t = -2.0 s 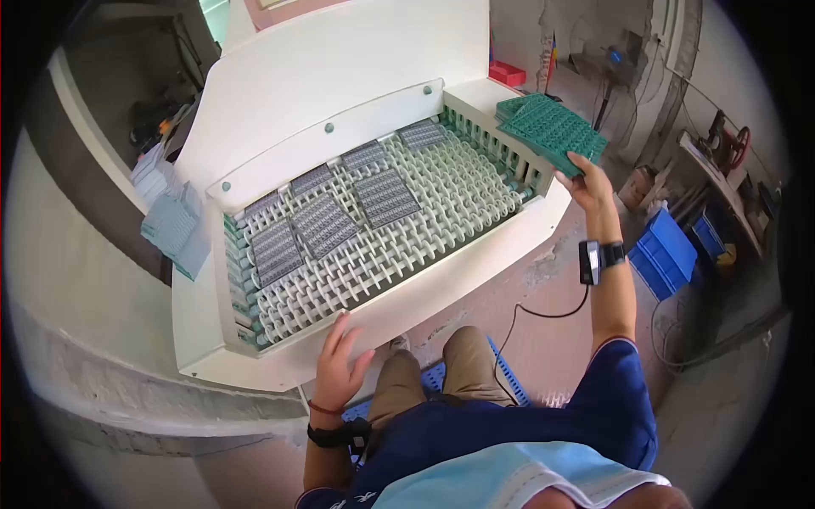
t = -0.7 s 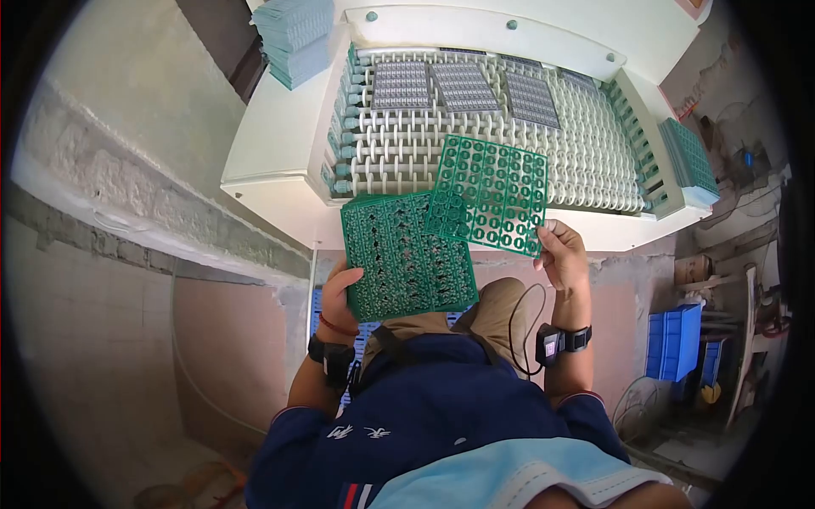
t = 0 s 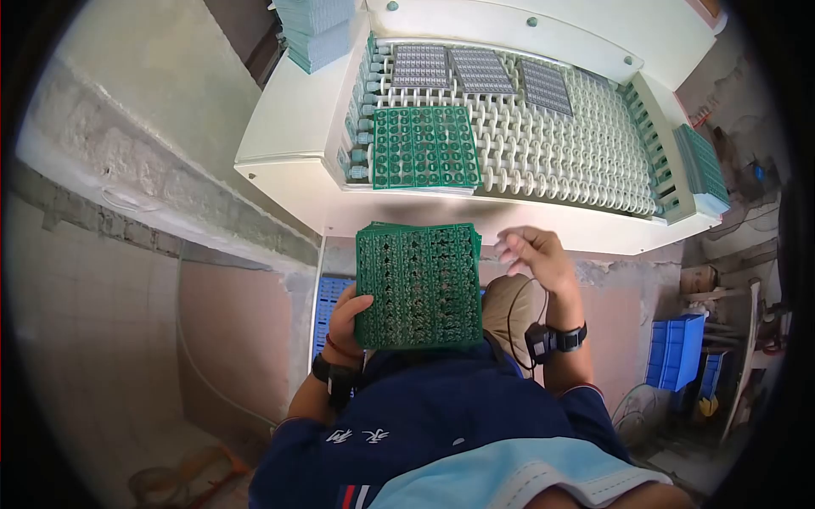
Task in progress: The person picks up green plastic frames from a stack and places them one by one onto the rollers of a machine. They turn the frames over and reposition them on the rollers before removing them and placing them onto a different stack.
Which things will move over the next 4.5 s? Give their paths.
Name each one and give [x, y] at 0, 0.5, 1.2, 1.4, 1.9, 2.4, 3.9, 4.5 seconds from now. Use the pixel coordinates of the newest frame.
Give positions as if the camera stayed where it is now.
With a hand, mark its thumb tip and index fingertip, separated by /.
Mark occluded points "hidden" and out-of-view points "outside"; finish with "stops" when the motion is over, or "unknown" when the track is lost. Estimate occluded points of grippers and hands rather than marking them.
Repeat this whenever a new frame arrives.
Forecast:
stack of green frames: [418, 286] [436, 278] [430, 272] [441, 268] [437, 250] [433, 254] [422, 287] [428, 267]
green plastic frame: hidden [496, 262] [571, 84] stops
green plastic frame: hidden hidden [638, 156] [637, 107] stops
left hand: [369, 298]/[388, 278] [395, 284]/[412, 262] [382, 286]/[397, 264] [391, 282]/[406, 261] [398, 265]/[405, 239] [388, 265]/[405, 246] [370, 293]/[390, 276] [385, 285]/[395, 261]
right hand: [507, 238]/[500, 237] [524, 239]/[521, 240] [647, 168]/[646, 170] [644, 170]/[642, 171] [492, 275]/[496, 261] [492, 278]/[493, 265] [508, 194]/[509, 191] [501, 248]/[500, 254]

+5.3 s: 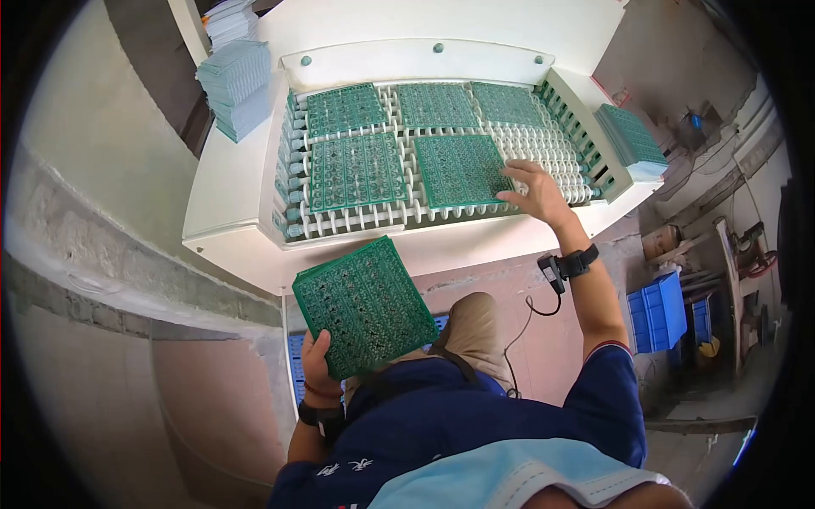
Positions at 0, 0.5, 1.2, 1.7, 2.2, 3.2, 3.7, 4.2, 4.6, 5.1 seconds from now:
stack of green frames: [364, 307] [368, 309] [367, 298] [370, 306] [362, 326] [370, 328] [371, 328] [380, 322] [379, 316] [384, 304]
green plastic frame: [461, 171] [435, 100] stops
green plastic frame: hidden [468, 140] [505, 102] stops
green plastic frame: hidden hidden hidden hidden [349, 227] [352, 140] stops
green plastic frame: hidden hidden hidden hidden hidden [357, 211] [370, 207] [466, 182] [441, 132] [441, 132]
left hand: [328, 330]/[334, 309] [331, 333]/[337, 310] [309, 314]/[333, 297] [327, 323]/[330, 301] [316, 335]/[323, 314] [326, 341]/[334, 322] [326, 341]/[335, 321] [327, 334]/[345, 315] [331, 333]/[343, 310] [344, 316]/[348, 293]
right hand: [507, 186]/[511, 171] [514, 159]/[507, 144] [523, 217]/[523, 211] [428, 301]/[437, 293] [410, 212]/[409, 222] [423, 241]/[422, 232] [436, 239]/[424, 220] [510, 232]/[509, 212] [485, 243]/[482, 235] [456, 271]/[456, 265]

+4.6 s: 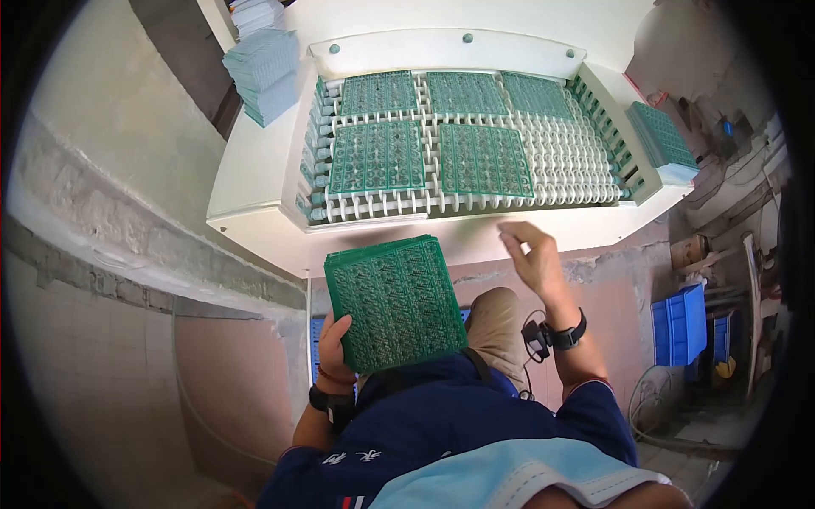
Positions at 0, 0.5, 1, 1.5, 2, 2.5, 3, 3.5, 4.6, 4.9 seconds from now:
stack of green frames: [395, 303] [401, 292] [393, 293] [397, 285] [389, 295] [378, 314] [391, 304] [398, 301] [405, 298] [417, 289]
green plastic frame: hidden [446, 256] [561, 149] [539, 128] stops
green plastic frame: hidden hidden hidden hidden hidden [381, 202] [380, 136] stops
green plastic frame: hidden hidden hidden hidden hidden [391, 200] [462, 124] stops
green plastic frame: hidden hidden hidden hidden hidden hidden hidden hidden [579, 163] [597, 151]
left hand: [345, 317]/[360, 295] [360, 300]/[366, 278] [331, 302]/[357, 290] [350, 297]/[362, 280] [344, 309]/[356, 290] [332, 323]/[344, 305] [345, 314]/[359, 299] [353, 310]/[370, 296] [351, 306]/[375, 294] [362, 299]/[380, 285]
right hand: [506, 236]/[504, 228] [474, 262]/[476, 257] [591, 154]/[601, 153] [452, 294]/[458, 279] [449, 280]/[449, 291] [436, 191]/[443, 203] [543, 189]/[548, 196] [452, 320]/[461, 305] [573, 202]/[578, 195] [478, 294]/[475, 293]

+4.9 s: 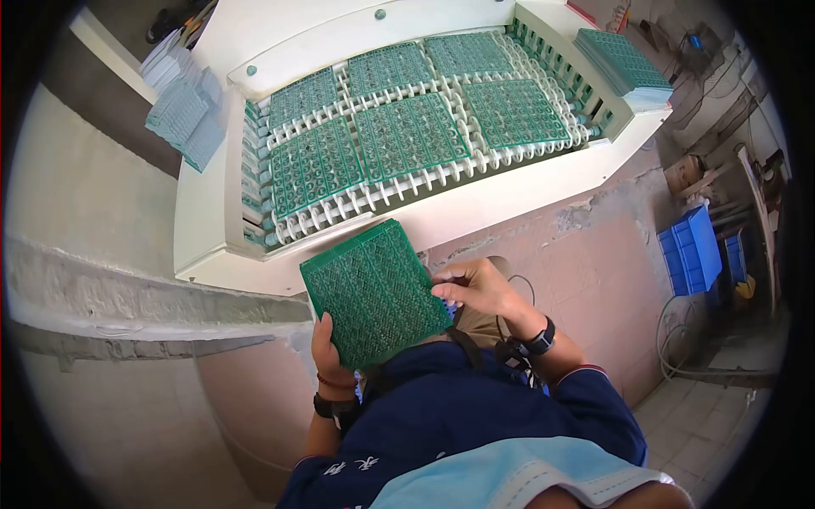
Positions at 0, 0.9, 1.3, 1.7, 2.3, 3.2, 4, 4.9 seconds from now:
stack of green frames: [374, 294] [370, 296] [372, 295] [364, 297] [329, 315] [350, 304] [358, 303] [363, 302]
green plastic frame: hidden hidden hidden hidden [381, 252] [309, 125] stops
green plastic frame: hidden hidden hidden hidden hidden [419, 149] [410, 141] [344, 143]
green plastic frame: hidden hidden hidden hidden hidden [488, 131] [505, 120] [498, 102]
left hand: [326, 315]/[342, 296] [328, 315]/[336, 294] [324, 313]/[339, 295] [311, 316]/[332, 296] [305, 327]/[312, 309] [314, 324]/[325, 306] [321, 324]/[331, 306] [309, 320]/[330, 302]
right hand: [437, 286]/[436, 284] [430, 300]/[433, 289] [433, 297]/[435, 291] [428, 297]/[429, 296] [417, 258]/[413, 258] [539, 137]/[542, 136] [458, 168]/[458, 148] [532, 130]/[522, 120]

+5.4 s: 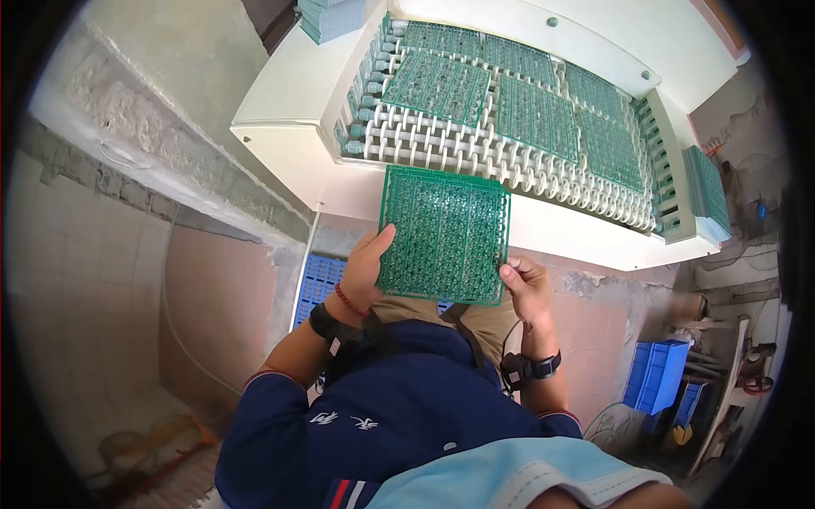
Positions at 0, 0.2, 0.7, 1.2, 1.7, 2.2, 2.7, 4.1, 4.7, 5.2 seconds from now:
stack of green frames: [444, 235] [450, 231] [451, 236] [511, 218] [594, 191] [640, 216] hidden hidden hidden hidden
green plastic frame: hidden hidden hidden [427, 187] [453, 146] [475, 104] stops
green plastic frame: hidden hidden hidden hidden [543, 163] [544, 95] stops
green plastic frame: hidden hidden hidden hidden hidden [629, 198] [631, 170] stops
green plastic frame: hidden hidden hidden hidden hidden hidden [618, 244] [504, 220] [452, 176] [448, 92]
stack of green frames: hidden hidden hidden hidden hidden hidden hidden [709, 203] [711, 212] [509, 180]
left hand: [391, 228]/[412, 224] [399, 226]/[417, 220] [397, 228]/[412, 218] [396, 183]/[413, 175] [449, 189]/[450, 146] [457, 187]/[457, 140] [478, 244]/[495, 223] [405, 219]/[424, 205] [380, 179]/[403, 172] [366, 195]/[417, 202]
right hand: [499, 271]/[491, 266] [502, 262]/[499, 262] [507, 273]/[504, 261] [560, 255]/[555, 245] [629, 217]/[624, 219] [668, 249]/[663, 242] [591, 250]/[585, 245] [721, 250]/[717, 246] [716, 253]/[713, 251] [570, 230]/[550, 221]

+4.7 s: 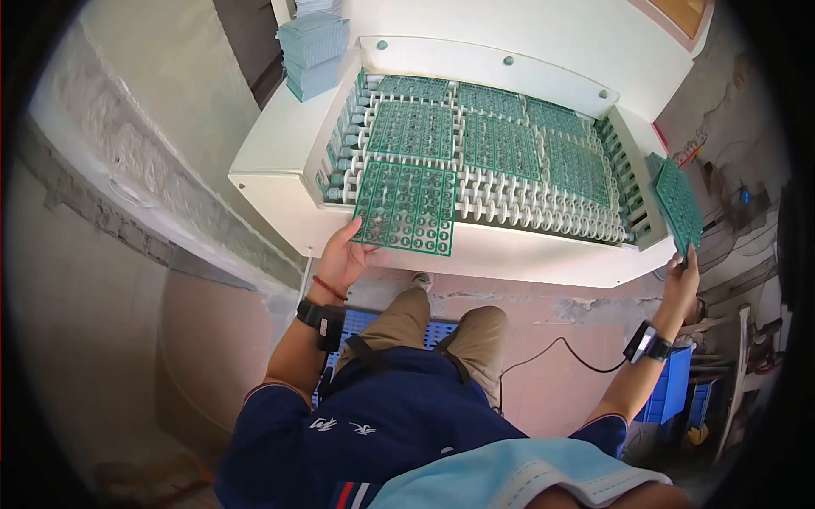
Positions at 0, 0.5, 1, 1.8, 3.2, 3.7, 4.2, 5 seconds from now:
green plastic frame: [405, 207] [396, 140] stops
stack of green frames: [679, 207] [462, 209] [391, 254] [363, 256] [384, 258] [388, 262] [340, 272] [361, 282]
green plastic frame: hidden hidden hidden [511, 191] [489, 141] stops
green plastic frame: hidden hidden hidden [539, 194] [551, 157] stops
green plastic frame: hidden hidden hidden hidden hidden hidden [466, 210] [394, 189]
green plastic frame: hidden hidden hidden hidden hidden hidden [484, 215] [498, 201]
left hand: [355, 219]/[376, 212] [343, 233]/[388, 237] [352, 272]/[372, 252] [313, 264]/[333, 249] [327, 259]/[351, 249] [343, 266]/[352, 254] [297, 279]/[314, 260] [319, 287]/[336, 271]
right hand: [690, 245]/[686, 244] [520, 244]/[503, 240] [451, 269]/[451, 265] [582, 213]/[583, 219] [437, 287]/[436, 287] [450, 284]/[449, 288] [526, 254]/[522, 254] [541, 226]/[540, 231]

